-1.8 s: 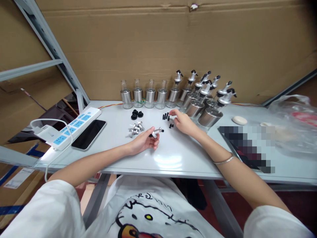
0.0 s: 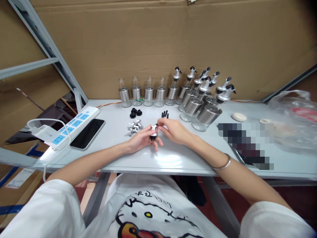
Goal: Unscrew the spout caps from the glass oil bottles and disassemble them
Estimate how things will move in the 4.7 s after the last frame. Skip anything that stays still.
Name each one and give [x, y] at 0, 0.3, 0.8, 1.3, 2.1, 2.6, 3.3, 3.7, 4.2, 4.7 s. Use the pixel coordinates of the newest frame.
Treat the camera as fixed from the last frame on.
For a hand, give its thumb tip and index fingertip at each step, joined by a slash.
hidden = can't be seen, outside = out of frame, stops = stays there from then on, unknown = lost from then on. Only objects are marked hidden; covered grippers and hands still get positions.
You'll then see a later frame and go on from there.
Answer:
silver spout body: [154, 130] [155, 132] [157, 132] [156, 134] [155, 137] [152, 131] [152, 132] [155, 130] [156, 127] [153, 130]
black rubber stopper: [153, 138] [153, 139] [155, 138] [154, 140] [153, 142] [151, 137] [150, 136] [150, 134] [152, 127] [149, 129]
left hand: [157, 131]/[156, 134] [158, 133]/[157, 135] [161, 136]/[159, 136] [157, 133]/[160, 137] [156, 133]/[157, 140] [153, 128]/[156, 134] [154, 128]/[155, 133] [155, 128]/[155, 129] [153, 130]/[154, 130] [152, 127]/[147, 134]
right hand: [159, 126]/[158, 128] [160, 127]/[160, 132] [160, 126]/[163, 135] [159, 127]/[160, 134] [170, 117]/[164, 116] [169, 126]/[169, 127] [173, 128]/[171, 129] [162, 125]/[169, 127] [159, 129]/[161, 132] [156, 132]/[156, 133]

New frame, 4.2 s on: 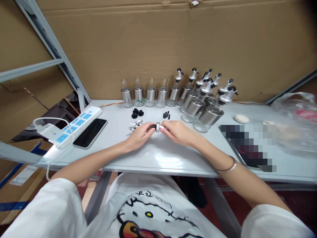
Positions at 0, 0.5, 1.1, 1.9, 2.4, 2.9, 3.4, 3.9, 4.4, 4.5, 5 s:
silver spout body: [158, 127] [155, 130] [157, 130] [157, 124] [155, 129] [147, 129] stops
black rubber stopper: [154, 128] [151, 129] [152, 130] [126, 115] stops
glass oil bottle with steel sleeve: [194, 108] [194, 108] [194, 108] [194, 108] [194, 108] [194, 108] [192, 109] [194, 108] [194, 97] [187, 97] [141, 122]
silver spout cap with black lever: [207, 86] [207, 86] [207, 86] [207, 86] [207, 86] [207, 86] [205, 85] [203, 84] [210, 68] [203, 67] [145, 98]
left hand: [154, 130]/[156, 130] [154, 127]/[149, 135] [153, 131]/[143, 133] [125, 116]/[124, 114] [140, 117]/[141, 112] [149, 134]/[150, 126] [148, 132]/[148, 127] [147, 127]/[147, 125] [151, 128]/[144, 105] [153, 131]/[142, 104] [150, 131]/[140, 114]
right hand: [160, 129]/[162, 132] [158, 132]/[157, 133] [161, 127]/[161, 135] [160, 126]/[160, 129] [159, 132]/[156, 130] [158, 126]/[151, 119] [189, 84]/[193, 75] [201, 93]/[203, 81] [203, 83]/[202, 63] [194, 82]/[197, 57] [142, 105]/[136, 91]

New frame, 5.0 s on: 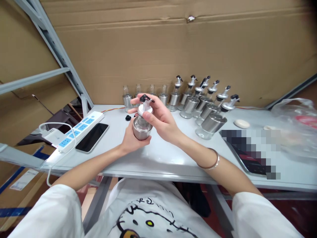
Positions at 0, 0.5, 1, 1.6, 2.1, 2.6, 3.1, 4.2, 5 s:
glass oil bottle with steel sleeve: [142, 128] [142, 128] [145, 140] [155, 139] [196, 103] [195, 112] [195, 114] stops
silver spout cap with black lever: [145, 106] [148, 113] [150, 128] [157, 100] [221, 59] [203, 79] [200, 80] [149, 138] [148, 134]
right hand: [142, 112]/[137, 99] [142, 122]/[136, 103] [146, 146]/[141, 126] [164, 96]/[147, 106] [220, 53]/[212, 68] [202, 78]/[200, 82] [198, 78]/[200, 80] [150, 143]/[157, 142] [152, 139]/[152, 133]

